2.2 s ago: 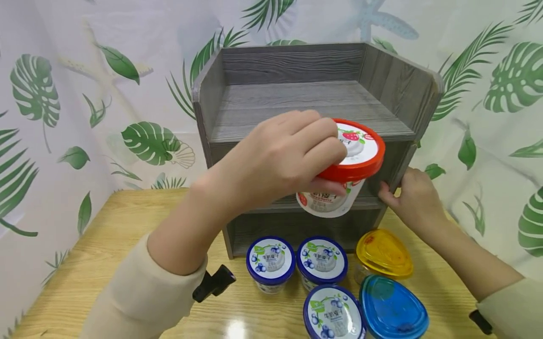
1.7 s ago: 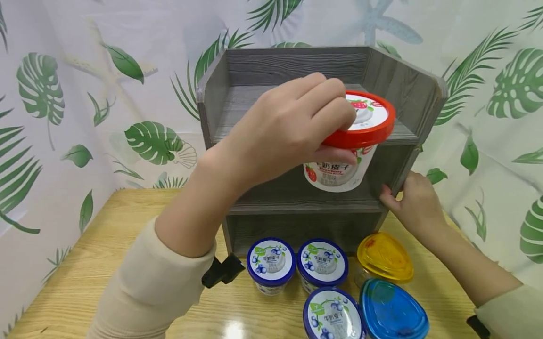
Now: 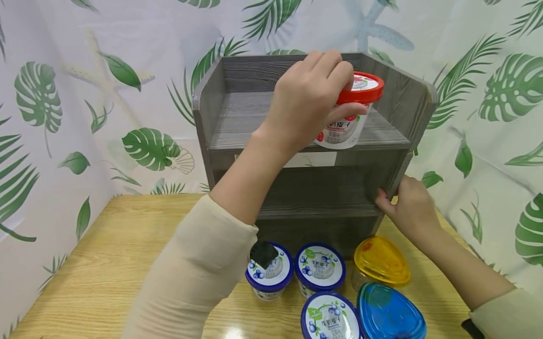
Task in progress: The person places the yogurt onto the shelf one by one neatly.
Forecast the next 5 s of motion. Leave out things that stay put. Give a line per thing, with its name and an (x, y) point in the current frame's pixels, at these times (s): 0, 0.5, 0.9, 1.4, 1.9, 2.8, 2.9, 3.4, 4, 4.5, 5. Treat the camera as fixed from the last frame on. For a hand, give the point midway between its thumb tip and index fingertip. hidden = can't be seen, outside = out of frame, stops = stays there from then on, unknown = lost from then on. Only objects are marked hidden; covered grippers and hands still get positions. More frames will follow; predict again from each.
red-lidded strawberry yogurt cup: (348, 107) (358, 105) (363, 103) (369, 101) (369, 101) (363, 101) stops
left hand: (356, 100) (365, 97) (370, 94) (376, 94) (377, 92) (364, 128) (363, 138) (355, 182) (325, 220) (303, 238) (290, 262)

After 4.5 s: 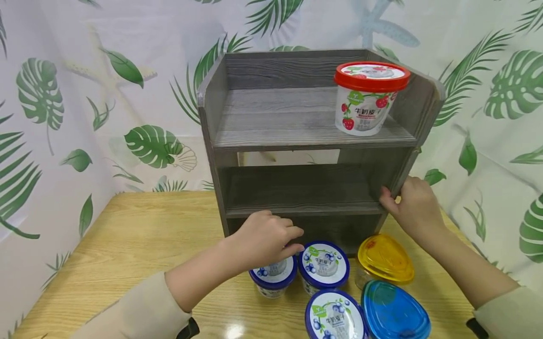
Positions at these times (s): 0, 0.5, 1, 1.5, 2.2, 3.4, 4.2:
left hand: (307, 236) (294, 260) (283, 279) (274, 281) (275, 276) (276, 274) (272, 272)

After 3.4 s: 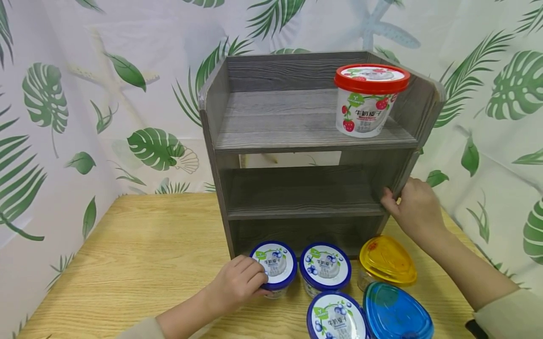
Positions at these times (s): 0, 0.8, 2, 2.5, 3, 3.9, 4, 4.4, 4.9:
blue-lidded blueberry yogurt cup: (272, 270) (270, 269) (274, 248) (271, 237) (269, 215) (269, 165) (269, 159) (269, 135) (269, 128)
left hand: (277, 275) (274, 273) (276, 257) (270, 249) (264, 229) unknown

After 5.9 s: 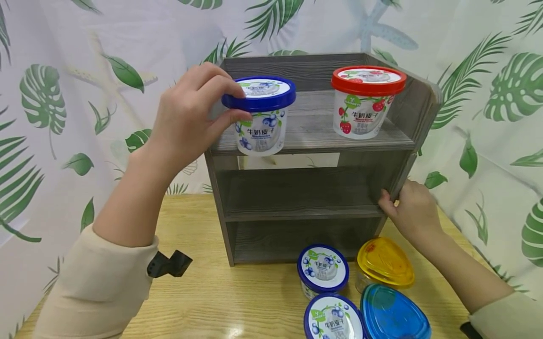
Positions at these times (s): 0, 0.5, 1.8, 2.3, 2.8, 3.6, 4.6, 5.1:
left hand: (256, 111) (256, 106) (267, 126) (282, 157) (294, 194) (291, 232) (296, 271) (307, 285)

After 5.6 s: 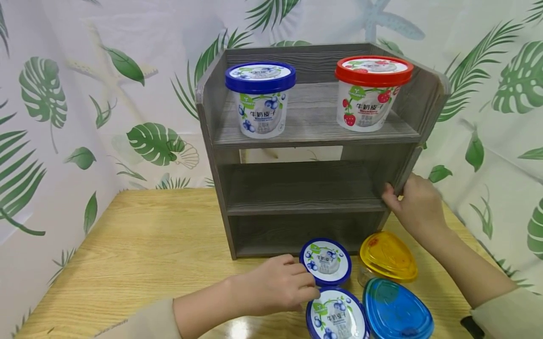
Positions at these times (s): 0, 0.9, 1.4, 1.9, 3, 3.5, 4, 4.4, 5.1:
blue-lidded blueberry yogurt cup: (337, 320) (337, 320) (337, 320) (336, 319) (332, 321) (332, 321) (332, 320) (329, 318) (327, 310)
left hand: (315, 292) (332, 322) (331, 327) (330, 324) (323, 327) (321, 325) (320, 328) (319, 327) (318, 316)

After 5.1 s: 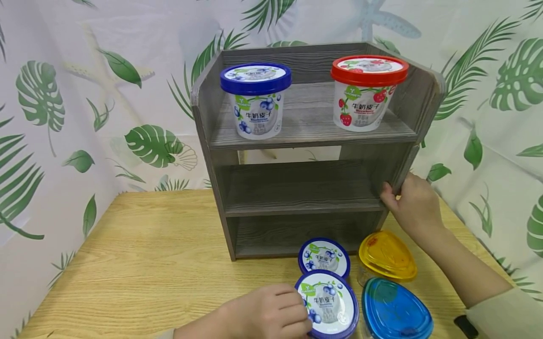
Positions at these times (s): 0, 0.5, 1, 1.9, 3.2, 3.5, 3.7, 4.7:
blue-lidded blueberry yogurt cup: (325, 311) (324, 306) (321, 298) (315, 277) (320, 230) (326, 219) (329, 213) (333, 196)
left hand: (316, 317) (315, 313) (313, 305) (306, 286) (312, 235) (317, 224) (320, 217) (327, 200)

